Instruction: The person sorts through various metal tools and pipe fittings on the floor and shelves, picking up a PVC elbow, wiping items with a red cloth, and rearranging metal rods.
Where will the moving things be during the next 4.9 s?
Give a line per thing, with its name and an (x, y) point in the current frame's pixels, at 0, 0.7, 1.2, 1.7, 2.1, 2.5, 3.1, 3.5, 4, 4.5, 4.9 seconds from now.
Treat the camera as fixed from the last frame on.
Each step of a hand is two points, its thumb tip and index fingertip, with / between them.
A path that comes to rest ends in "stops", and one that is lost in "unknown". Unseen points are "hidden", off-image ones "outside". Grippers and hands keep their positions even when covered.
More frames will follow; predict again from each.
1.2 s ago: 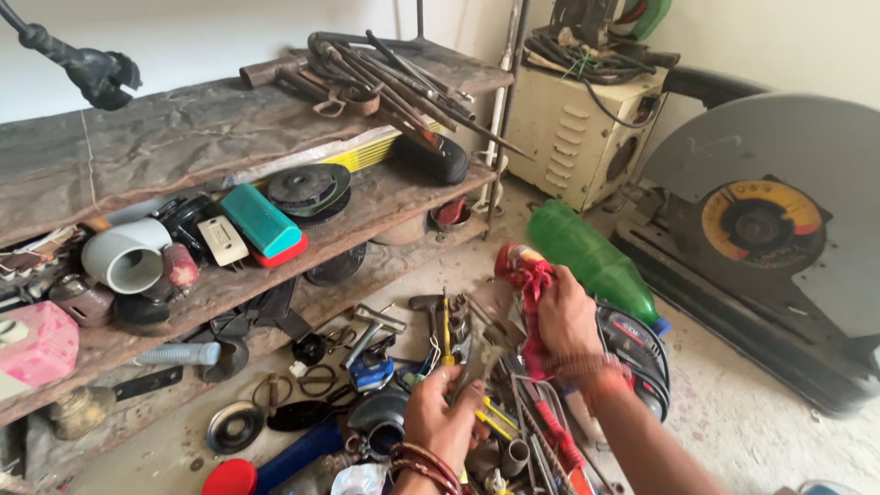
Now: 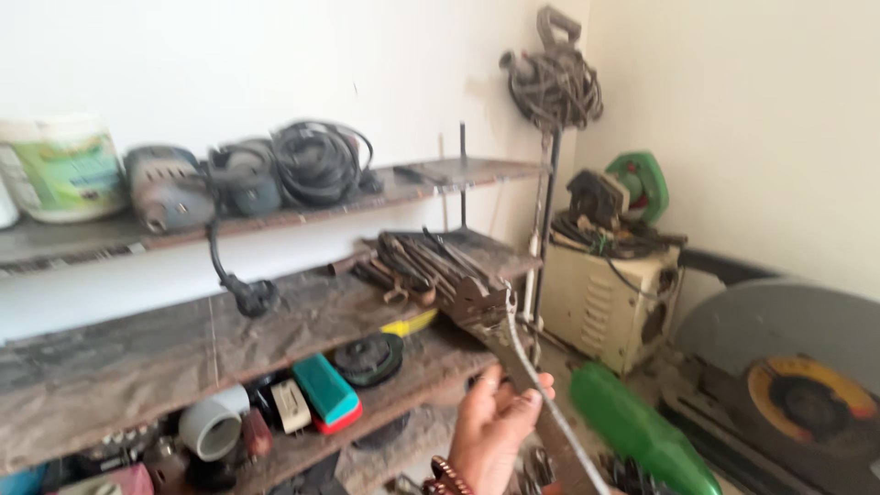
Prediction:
flat metal hacksaw frame: (506, 344) (464, 263) (441, 263) (435, 259) (437, 263) (443, 265) (450, 263) stops
left hand: (531, 395)/(527, 365) (452, 268)/(443, 256) (460, 288)/(436, 266) (452, 286)/(437, 267) (452, 298)/(431, 272) (483, 315)/(450, 278) outside outside outside outside outside
right hand: (564, 431)/(563, 443) (512, 278)/(516, 271) (476, 290)/(479, 260) (462, 294)/(470, 267) (462, 296)/(472, 279) (492, 306)/(492, 277) outside outside (810, 493)/(806, 467) outside/(799, 466) outside

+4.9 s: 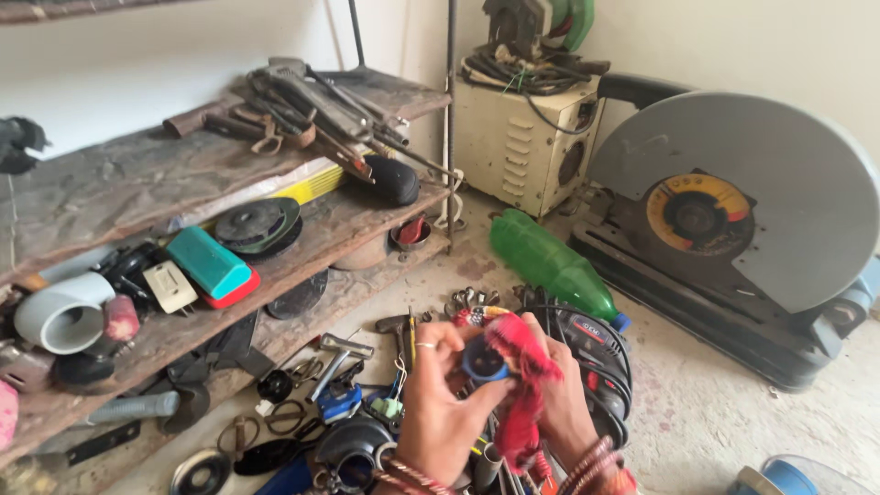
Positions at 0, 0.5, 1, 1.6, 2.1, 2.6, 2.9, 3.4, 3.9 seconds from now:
red patterned cloth: (520, 378) (528, 380) (553, 387) (516, 430) stops
blue and white industrial plug: (484, 357) (451, 380) (434, 369) (490, 413) (641, 381) (711, 463) (709, 442) (692, 410) (692, 410)
black power drill wrapped in its cord: (594, 364) (594, 364) (594, 364) (594, 364) (594, 364) (594, 364) (594, 364) (594, 364) (576, 343)
left hand: (505, 380)/(467, 344) (415, 372)/(407, 370) (401, 386)/(434, 397) (437, 376)/(468, 381) (575, 381)/(584, 378) (679, 462)/(686, 477) (667, 463)/(668, 474) (585, 406)/(575, 393) (555, 387)/(549, 387)
right hand: (521, 352)/(509, 339) (530, 358)/(508, 357) (582, 350)/(555, 370) (519, 392)/(506, 370) (671, 369)/(651, 367) (709, 424)/(749, 418) (698, 425)/(712, 420) (596, 413)/(608, 401) (575, 380)/(579, 388)

